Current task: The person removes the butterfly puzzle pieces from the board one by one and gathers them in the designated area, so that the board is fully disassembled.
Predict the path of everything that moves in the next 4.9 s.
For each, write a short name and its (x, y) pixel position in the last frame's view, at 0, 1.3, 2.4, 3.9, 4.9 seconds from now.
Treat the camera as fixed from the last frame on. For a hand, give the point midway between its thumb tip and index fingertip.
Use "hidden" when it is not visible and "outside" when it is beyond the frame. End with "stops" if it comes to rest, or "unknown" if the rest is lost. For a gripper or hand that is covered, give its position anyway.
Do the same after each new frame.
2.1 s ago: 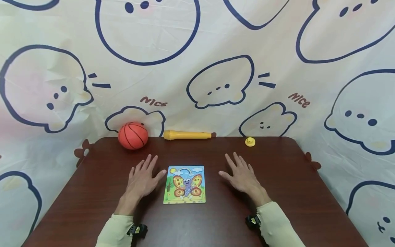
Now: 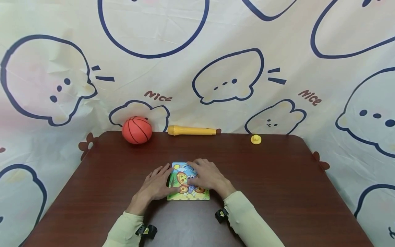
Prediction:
right hand: (183, 171) (173, 171) (172, 171) (174, 167) (182, 165)

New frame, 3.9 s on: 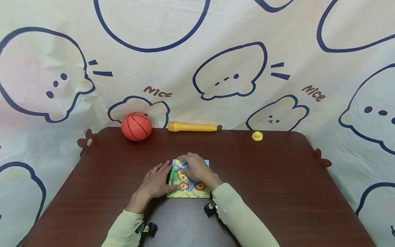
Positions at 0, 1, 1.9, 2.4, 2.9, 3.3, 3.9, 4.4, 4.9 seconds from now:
jigsaw piece with yellow sun: (181, 164) (186, 165) (203, 167) (216, 166) (221, 165) stops
right hand: (175, 165) (183, 163) (200, 165) (212, 162) (217, 162) (217, 161) (202, 161) (190, 165) (184, 167)

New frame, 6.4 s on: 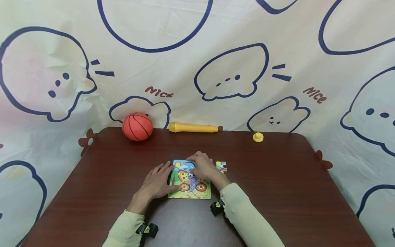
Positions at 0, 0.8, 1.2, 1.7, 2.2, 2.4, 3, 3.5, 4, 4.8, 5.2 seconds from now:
jigsaw piece with rainbow: (191, 165) (193, 166) (202, 165) (216, 165) (229, 163) (232, 163) (236, 166) stops
right hand: (183, 165) (189, 163) (199, 162) (212, 163) (224, 161) (228, 161) (233, 164) (233, 163) (229, 162) (213, 167) (203, 170)

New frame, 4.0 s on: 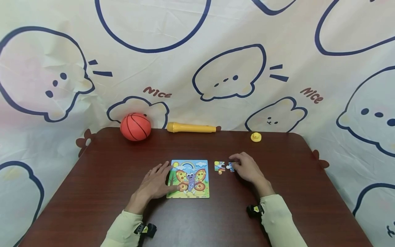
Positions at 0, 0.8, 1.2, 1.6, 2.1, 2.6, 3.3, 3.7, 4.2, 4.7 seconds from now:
right hand: (227, 162) (212, 167) (201, 170) (195, 170) (193, 171) (194, 170) (193, 169) stops

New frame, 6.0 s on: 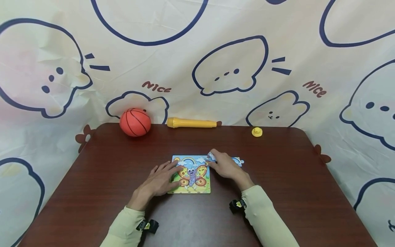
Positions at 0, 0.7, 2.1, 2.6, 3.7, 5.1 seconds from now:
jigsaw piece with cloud and wing tip: (211, 158) (224, 158) (251, 161) stops
right hand: (203, 160) (219, 158) (248, 158) (240, 157) (186, 172) (179, 171)

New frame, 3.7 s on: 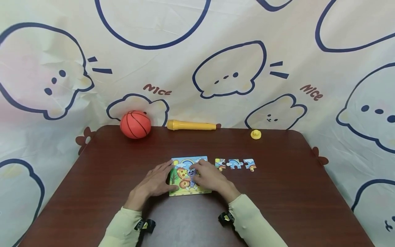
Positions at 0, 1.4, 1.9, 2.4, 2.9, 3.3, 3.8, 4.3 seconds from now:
jigsaw piece with green tree and yellow wing: (177, 175) (178, 174) (181, 173) (193, 174) (206, 175) (216, 175) (222, 176) (221, 177)
right hand: (186, 173) (179, 172) (183, 170) (193, 170) (205, 173) (215, 173) (221, 173) (219, 172)

